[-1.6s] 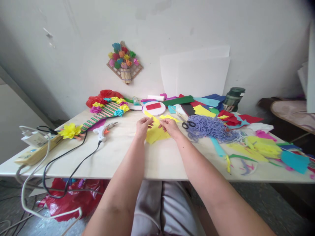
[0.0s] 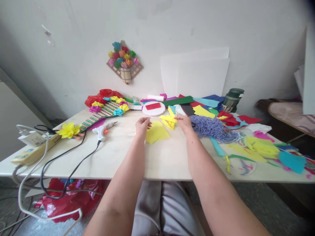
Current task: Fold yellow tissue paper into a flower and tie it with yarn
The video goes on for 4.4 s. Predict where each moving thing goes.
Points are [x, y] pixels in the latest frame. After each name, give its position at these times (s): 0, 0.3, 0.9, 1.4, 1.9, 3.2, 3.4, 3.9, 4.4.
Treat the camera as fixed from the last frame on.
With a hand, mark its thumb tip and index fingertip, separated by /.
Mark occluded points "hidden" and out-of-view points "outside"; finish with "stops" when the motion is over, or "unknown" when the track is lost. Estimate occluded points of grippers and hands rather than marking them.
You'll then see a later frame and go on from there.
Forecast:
stack of yellow tissue squares: [157, 133] [157, 133] [157, 133] [157, 132] [155, 121] [161, 119] [166, 117] [156, 128] [158, 130]
left hand: [150, 119]/[150, 119] [150, 119]/[150, 119] [148, 122]/[147, 121] [151, 128]/[146, 127] [152, 121]/[149, 118] [153, 121]/[152, 123] [152, 122]/[150, 125] [150, 123]/[151, 123] [151, 119]/[154, 123]
right hand: [179, 121]/[174, 119] [179, 120]/[175, 117] [175, 121]/[171, 120] [170, 121]/[167, 120] [167, 116]/[166, 115] [172, 114]/[172, 114] [180, 110]/[179, 109] [164, 122]/[162, 121] [164, 123]/[163, 122]

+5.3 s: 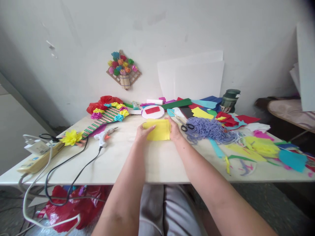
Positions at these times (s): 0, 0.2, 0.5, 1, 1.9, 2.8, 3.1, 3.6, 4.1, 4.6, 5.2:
stack of yellow tissue squares: [157, 130] [157, 130] [156, 131] [156, 129] [159, 115] [172, 102] [171, 98] [172, 104] stops
notched yellow paper offcut: [201, 113] [201, 113] [201, 113] [201, 113] [201, 113] [201, 113] [201, 113] [201, 113] [201, 113] [201, 113] [198, 104]
left hand: [155, 126]/[152, 123] [155, 127]/[152, 123] [153, 124]/[150, 123] [153, 125]/[152, 124] [155, 113]/[154, 114] [155, 114]/[154, 116] [156, 114]/[154, 116] [157, 115]/[155, 117] [157, 115]/[156, 117] [158, 115]/[156, 117] [159, 117]/[157, 118]
right hand: [169, 116]/[164, 119] [167, 118]/[162, 120] [160, 123]/[159, 121] [159, 126]/[160, 123] [166, 116]/[165, 110] [176, 106]/[176, 102] [176, 100]/[176, 95] [175, 105]/[174, 104] unknown

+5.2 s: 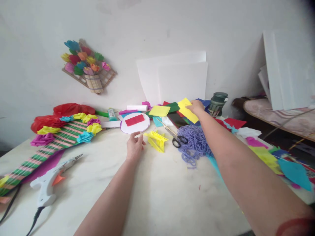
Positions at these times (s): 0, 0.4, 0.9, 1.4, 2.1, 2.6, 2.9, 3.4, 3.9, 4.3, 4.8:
notched yellow paper offcut: [188, 111] [180, 114] [164, 109] [160, 112] stops
bunch of folded yellow tissue strips: [156, 141] [156, 141] [156, 141] [156, 141] [156, 141] [156, 141] [153, 141] [140, 142] [132, 149] [141, 152] [144, 153]
left hand: [144, 134]/[141, 133] [144, 134]/[142, 134] [143, 135]/[142, 135] [141, 135]/[140, 134] [142, 141]/[140, 139] [144, 149]/[143, 145] [143, 148]/[142, 147] [128, 145]/[132, 143] [130, 150]/[131, 145] [139, 150]/[139, 147] [146, 150]/[143, 147]
right hand: [185, 107]/[188, 108] [181, 113]/[182, 113] [166, 109]/[166, 107] [158, 115]/[157, 117] [166, 136]/[162, 132] [160, 139]/[158, 137] [159, 139]/[158, 139] [148, 143]/[146, 143] [143, 153]/[139, 150] [144, 148]/[143, 146] [146, 148]/[145, 148]

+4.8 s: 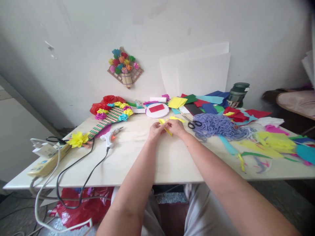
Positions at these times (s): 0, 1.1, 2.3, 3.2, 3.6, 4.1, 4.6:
bunch of folded yellow tissue strips: [165, 127] [161, 127] [162, 126] [159, 123] stops
left hand: [167, 124]/[164, 124] [162, 126]/[160, 123] [163, 126]/[161, 126] [160, 124]/[157, 126] stops
right hand: [166, 125]/[165, 126] [186, 116]/[184, 114] [179, 118]/[177, 120] [164, 121]/[164, 122] [163, 124]/[164, 125] stops

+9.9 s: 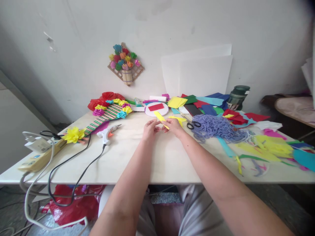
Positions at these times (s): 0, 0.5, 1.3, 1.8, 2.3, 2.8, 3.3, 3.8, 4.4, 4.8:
bunch of folded yellow tissue strips: [161, 119] [157, 120] [156, 123] stops
folded yellow tissue strip: hidden hidden hidden [175, 119] [174, 118] [170, 116] [168, 117] stops
left hand: [158, 119]/[157, 120] [158, 119]/[158, 121] [158, 121]/[152, 118] [159, 122]/[156, 118] [159, 124]/[159, 120] [157, 122]/[157, 120] [159, 125]/[157, 122] [158, 129]/[159, 124] [156, 129]/[157, 125] [157, 126]/[157, 129]
right hand: [160, 122]/[162, 125] [159, 123]/[160, 127] [171, 116]/[170, 119] [182, 119]/[178, 118] [179, 119]/[178, 120] [174, 115]/[171, 116] [171, 118]/[168, 118] stops

